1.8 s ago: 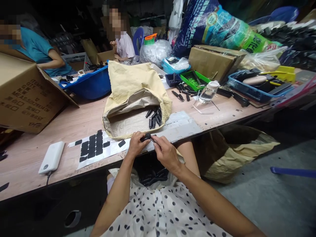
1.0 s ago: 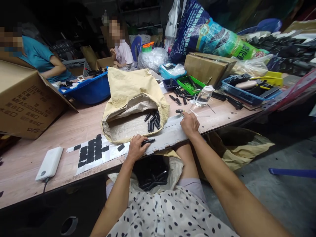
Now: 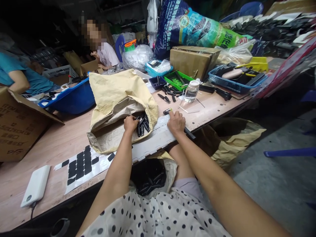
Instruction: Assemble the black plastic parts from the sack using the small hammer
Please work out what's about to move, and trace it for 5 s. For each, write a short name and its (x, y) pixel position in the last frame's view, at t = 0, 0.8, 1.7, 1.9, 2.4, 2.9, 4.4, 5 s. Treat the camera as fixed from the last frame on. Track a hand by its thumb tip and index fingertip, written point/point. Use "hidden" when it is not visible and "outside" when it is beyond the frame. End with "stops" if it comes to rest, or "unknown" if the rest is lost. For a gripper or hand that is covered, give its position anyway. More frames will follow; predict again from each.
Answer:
small hammer: (177, 122) (176, 118) (150, 147) (151, 148) (180, 117) (182, 122) (180, 122) (175, 119)
black plastic part: (136, 118) (139, 145) (140, 144) (140, 144) (140, 145) (152, 167) hidden hidden
black plastic part: hidden hidden hidden hidden hidden hidden (137, 137) (141, 145)
left hand: (138, 120)/(136, 119) (141, 147)/(140, 144) (142, 146)/(143, 145) (142, 146)/(143, 144) (141, 147)/(142, 145) (153, 163)/(153, 161) (138, 139)/(139, 136) (141, 147)/(141, 145)
right hand: (171, 118)/(169, 114) (175, 116)/(172, 112) (149, 148)/(142, 143) (151, 148)/(144, 143) (178, 117)/(174, 113) (176, 117)/(174, 113) (174, 117)/(173, 113) (173, 121)/(170, 114)

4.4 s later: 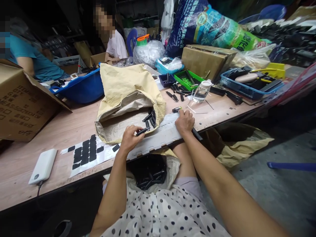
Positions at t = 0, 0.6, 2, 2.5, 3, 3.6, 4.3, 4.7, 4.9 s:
small hammer: (186, 122) (182, 118) (184, 116) (187, 122) (185, 123) (187, 122) (154, 140) stops
black plastic part: (142, 132) (144, 140) (144, 140) (154, 168) hidden hidden hidden hidden hidden
black plastic part: hidden hidden hidden hidden (146, 118) (141, 140) (143, 139) stops
left hand: (143, 134)/(143, 131) (144, 142)/(144, 140) (146, 142)/(145, 140) (154, 171)/(155, 167) (146, 118)/(146, 117) (142, 140)/(142, 139) stops
right hand: (180, 116)/(179, 113) (179, 119)/(177, 113) (182, 115)/(180, 111) (179, 115)/(179, 112) (179, 116)/(178, 113) (179, 116)/(179, 112) (153, 140)/(148, 135) stops

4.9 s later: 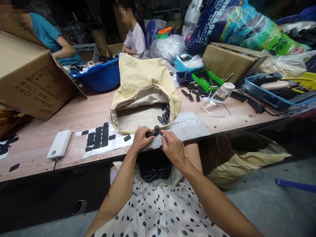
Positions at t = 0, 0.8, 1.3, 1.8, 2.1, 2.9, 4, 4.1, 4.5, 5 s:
small hammer: (163, 136) (194, 126) (193, 126) (192, 126) (193, 126) (168, 132) (194, 116) (196, 120) stops
black plastic part: (152, 134) (153, 140) hidden hidden hidden hidden hidden hidden hidden hidden
black plastic part: hidden hidden hidden (158, 120) (152, 133) (152, 134) (153, 134) (153, 134) (161, 154) hidden
left hand: (152, 136)/(152, 134) (153, 143)/(154, 141) (157, 126)/(162, 124) (155, 122)/(157, 120) (153, 135)/(153, 133) (151, 136)/(151, 134) (152, 136)/(152, 134) (152, 137)/(152, 135) (161, 152)/(163, 149) (159, 120)/(163, 118)
right hand: (163, 137)/(158, 131) (189, 118)/(187, 114) (188, 118)/(186, 114) (187, 118)/(186, 114) (188, 118)/(187, 114) (168, 132)/(164, 125) (193, 114)/(189, 109) (191, 114)/(187, 110) (189, 114)/(188, 111) (188, 115)/(187, 111)

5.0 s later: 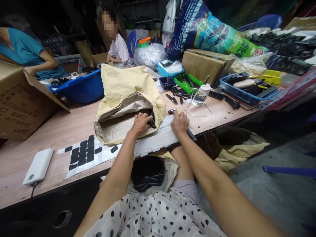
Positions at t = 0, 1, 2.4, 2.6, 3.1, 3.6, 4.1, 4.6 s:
small hammer: (181, 124) (182, 124) (166, 130) (180, 117) (180, 123) (179, 125) (179, 124) (180, 121)
black plastic part: (150, 122) (144, 140) (145, 140) (146, 140) (153, 159) hidden hidden hidden
black plastic part: hidden hidden hidden hidden hidden (151, 122) (143, 124) (144, 140)
left hand: (148, 126)/(152, 124) (144, 141)/(145, 138) (145, 143)/(144, 140) (145, 142)/(145, 140) (150, 161)/(152, 156) (149, 125)/(154, 123) (144, 128)/(145, 126) (144, 143)/(142, 140)
right hand: (175, 118)/(174, 114) (176, 117)/(174, 114) (165, 131)/(161, 124) (178, 117)/(175, 112) (174, 118)/(172, 114) (173, 118)/(172, 114) (173, 118)/(172, 114) (176, 118)/(173, 114)

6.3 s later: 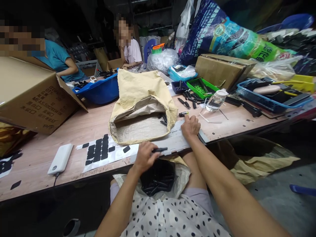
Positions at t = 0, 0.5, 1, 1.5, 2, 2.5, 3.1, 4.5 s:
small hammer: (191, 126) (191, 126) (190, 128) (191, 126) (186, 126) (162, 148) (189, 123) (190, 130)
black plastic part: (159, 149) (167, 172) hidden hidden hidden hidden hidden hidden
black plastic part: hidden hidden (158, 115) (155, 144) (155, 142) (153, 142) (156, 141) hidden
left hand: (158, 154)/(158, 153) (168, 169)/(170, 165) (159, 116)/(159, 117) (154, 145)/(155, 142) (154, 144)/(155, 142) (154, 144)/(156, 142) (155, 144)/(156, 141) (155, 129)/(155, 128)
right hand: (186, 121)/(184, 118) (186, 121)/(184, 117) (185, 121)/(184, 117) (185, 121)/(184, 117) (181, 128)/(179, 120) (163, 149)/(156, 142) (187, 126)/(184, 118) (185, 123)/(183, 119)

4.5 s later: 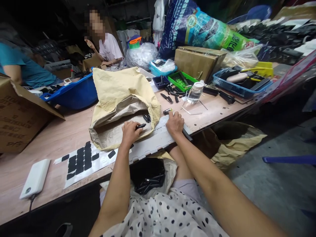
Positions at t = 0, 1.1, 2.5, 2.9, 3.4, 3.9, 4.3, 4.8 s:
small hammer: (176, 124) (149, 146) (177, 123) (176, 125) (177, 124) (157, 141) (152, 148) (168, 130)
black plastic part: (140, 126) (139, 142) hidden hidden hidden hidden hidden hidden
black plastic part: (146, 118) (146, 118) (141, 121) (141, 126) (144, 144) (146, 144) (143, 144) (147, 143)
left hand: (142, 129)/(142, 128) (143, 143)/(144, 141) (141, 124)/(140, 126) (142, 130)/(142, 129) (144, 146)/(143, 142) (145, 147)/(145, 144) stops
right hand: (171, 118)/(169, 114) (151, 147)/(144, 141) (171, 119)/(170, 114) (170, 120)/(169, 115) (171, 119)/(170, 115) (158, 141)/(152, 135) (153, 149)/(146, 143) (167, 132)/(162, 126)

